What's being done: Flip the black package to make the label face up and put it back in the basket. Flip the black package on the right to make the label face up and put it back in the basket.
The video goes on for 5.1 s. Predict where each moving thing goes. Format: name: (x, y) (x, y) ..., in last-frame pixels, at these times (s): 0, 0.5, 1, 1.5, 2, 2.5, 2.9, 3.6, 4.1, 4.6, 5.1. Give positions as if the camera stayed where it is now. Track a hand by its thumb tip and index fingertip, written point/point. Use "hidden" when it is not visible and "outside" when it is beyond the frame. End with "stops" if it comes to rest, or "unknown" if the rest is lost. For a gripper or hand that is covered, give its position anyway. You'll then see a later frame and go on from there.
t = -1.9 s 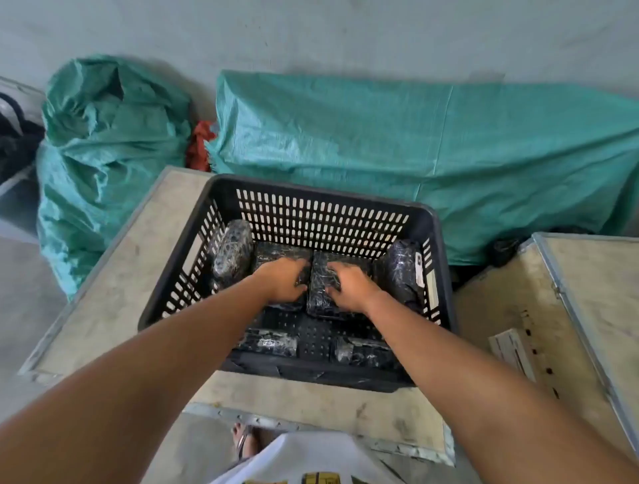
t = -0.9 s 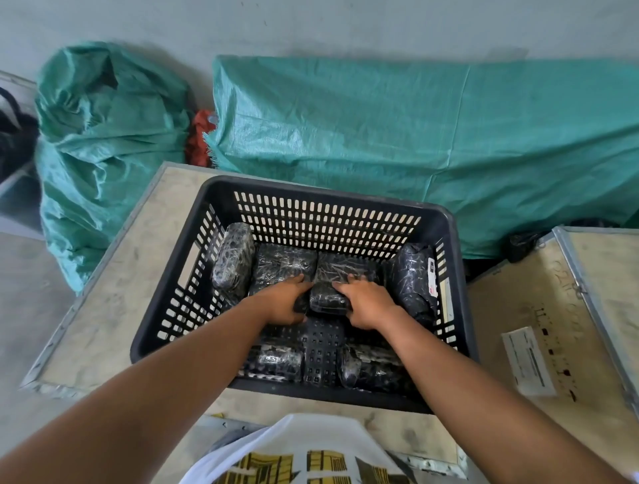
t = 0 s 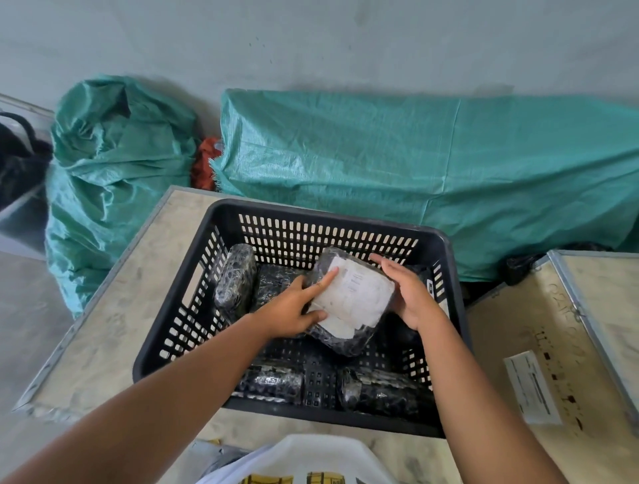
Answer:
black wrapped package with white label: (350, 301) (355, 298) (356, 305) (351, 301) (359, 312) (359, 312) (359, 312) (359, 312) (359, 312) hidden hidden
black package with red-printed label: (415, 294) (415, 294) (415, 294) (415, 294) (395, 310) (391, 304) (399, 263) (362, 271) (348, 286) (347, 296) (347, 296)
left hand: (327, 313)/(335, 267) (339, 309)/(338, 267) (330, 333)/(333, 286) (324, 332)/(332, 299) (324, 332)/(333, 300) (337, 319)/(341, 298) (381, 319)/(359, 242) (330, 255)/(339, 224) (329, 283)/(334, 253) (337, 329)/(326, 272) (337, 328)/(327, 274)
right hand: (377, 265)/(365, 258) (351, 299)/(361, 264) (359, 323)/(356, 280) (348, 297)/(352, 277) (383, 312)/(396, 277) (389, 299)/(400, 271) (399, 255)/(415, 234) (371, 294)/(390, 236) (345, 311)/(373, 262) (351, 312)/(374, 277) (358, 308)/(378, 275)

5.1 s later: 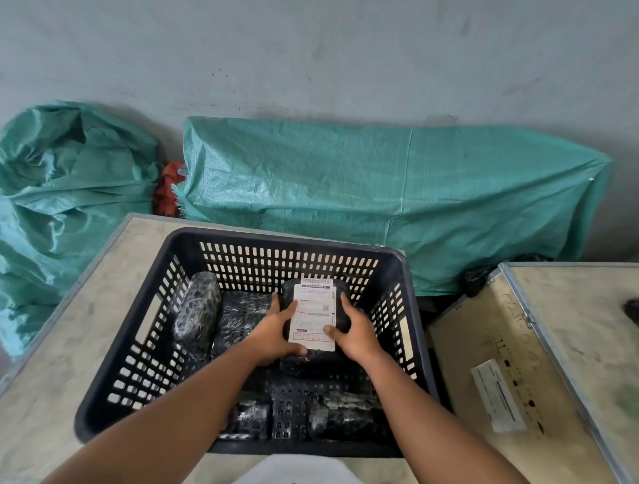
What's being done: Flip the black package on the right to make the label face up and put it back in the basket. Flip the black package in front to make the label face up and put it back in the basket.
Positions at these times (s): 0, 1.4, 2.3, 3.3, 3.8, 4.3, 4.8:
black package with red-printed label: (315, 318) (312, 364) (312, 364) (312, 364) (312, 364) (312, 364) hidden
black wrapped package with white label: (349, 416) (343, 399) (336, 313) (320, 310) (320, 310) (319, 313) (325, 313)
left hand: (305, 352)/(294, 298) (317, 405)/(336, 369) (298, 287)/(310, 263) (306, 327)/(302, 278) (303, 330)/(302, 280) (251, 299)/(254, 259) (162, 322)/(166, 293)
right hand: (326, 330)/(344, 295) (349, 399)/(349, 384) (354, 340)/(358, 301) (328, 317)/(340, 276) (329, 318)/(341, 277) (303, 305)/(306, 274) (228, 353)/(231, 310)

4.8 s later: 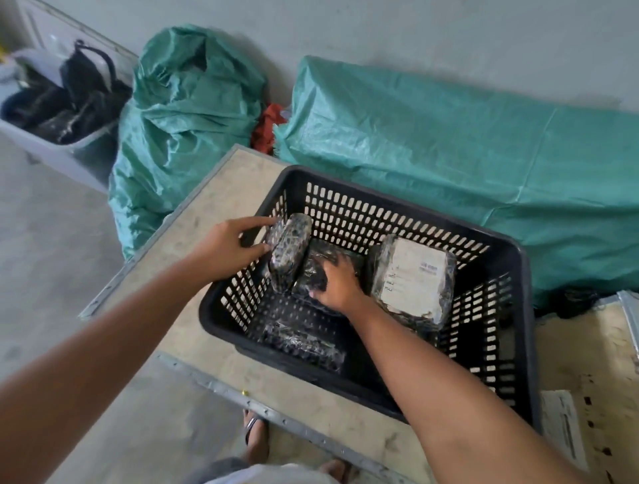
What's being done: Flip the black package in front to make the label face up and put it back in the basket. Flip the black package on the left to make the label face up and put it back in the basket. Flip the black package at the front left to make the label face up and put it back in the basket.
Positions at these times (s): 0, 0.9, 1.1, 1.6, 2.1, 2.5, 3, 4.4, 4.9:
black wrapped package with white label: (326, 276) (318, 268) (326, 272) (379, 277) (356, 255) (342, 252) (336, 265) (327, 293) (327, 293)
left hand: (270, 248)/(281, 221) (261, 246)/(278, 219) (261, 243)/(277, 218) (342, 269)/(352, 250) (326, 241)/(344, 221) (326, 250)/(333, 224) (319, 277)/(327, 240) (285, 224)/(293, 202) (260, 243)/(270, 217)
right hand: (310, 294)/(318, 256) (329, 282)/(310, 253) (340, 269)/(321, 254) (420, 252)/(400, 235) (412, 231)/(405, 204) (346, 273)/(367, 231) (342, 274)/(359, 245) (314, 263)/(324, 242) (272, 264)/(292, 243)

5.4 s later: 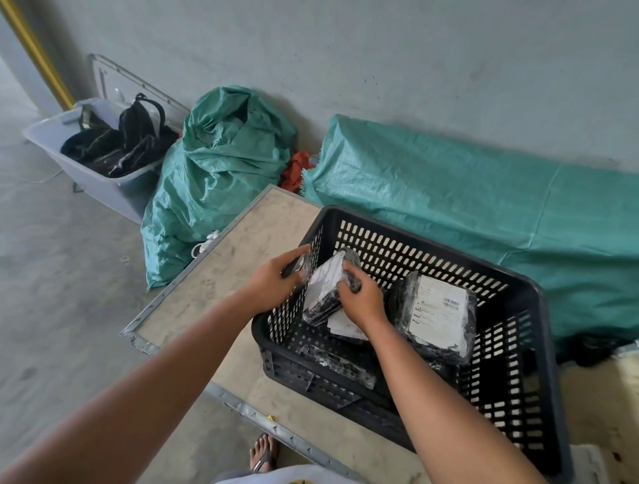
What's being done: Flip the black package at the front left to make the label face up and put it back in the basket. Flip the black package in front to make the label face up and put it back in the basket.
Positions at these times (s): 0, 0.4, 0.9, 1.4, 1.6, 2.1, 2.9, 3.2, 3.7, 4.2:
black bubble-wrapped package with white label: (330, 285) (377, 291) (409, 276) (395, 248) (386, 258) (366, 291) (368, 293) (373, 294) (376, 308) (376, 308)
left hand: (302, 270)/(313, 246) (349, 270)/(361, 252) (369, 275)/(384, 252) (365, 257)/(368, 226) (362, 265)/(369, 235) (346, 300)/(358, 268) (342, 315)/(351, 280) (353, 309)/(352, 275) (326, 364)/(342, 346) (321, 365)/(342, 338)
right hand: (341, 282)/(344, 261) (406, 277)/(393, 256) (454, 245)/(449, 219) (394, 279)/(410, 228) (386, 287)/(400, 239) (368, 313)/(382, 273) (368, 317)/(381, 283) (373, 300)/(388, 278) (367, 372)/(361, 354) (368, 368)/(357, 360)

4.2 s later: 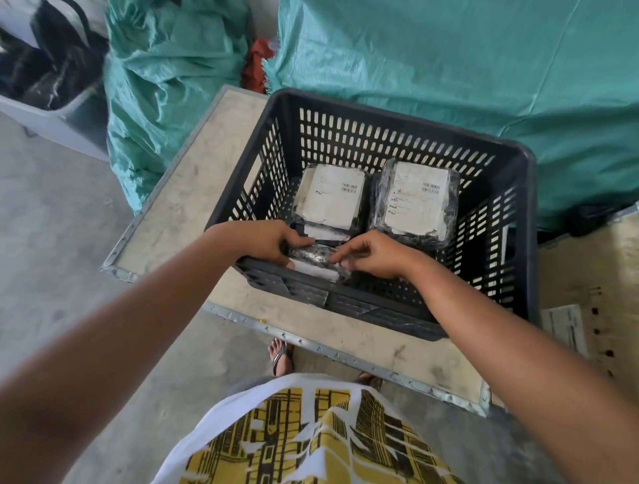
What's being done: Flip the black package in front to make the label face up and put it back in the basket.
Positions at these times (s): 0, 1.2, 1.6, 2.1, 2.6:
black wrapped package with white label: (318, 262) (333, 141) (348, 147) (342, 173) (340, 180)
left hand: (293, 267)/(314, 240) (299, 144)/(312, 99) (323, 143)/(338, 108) (315, 169)/(331, 142) (319, 174)/(330, 153)
right hand: (342, 264)/(330, 258) (377, 120)/(382, 72) (345, 185)/(369, 127) (334, 203)/(358, 153) (335, 201)/(366, 169)

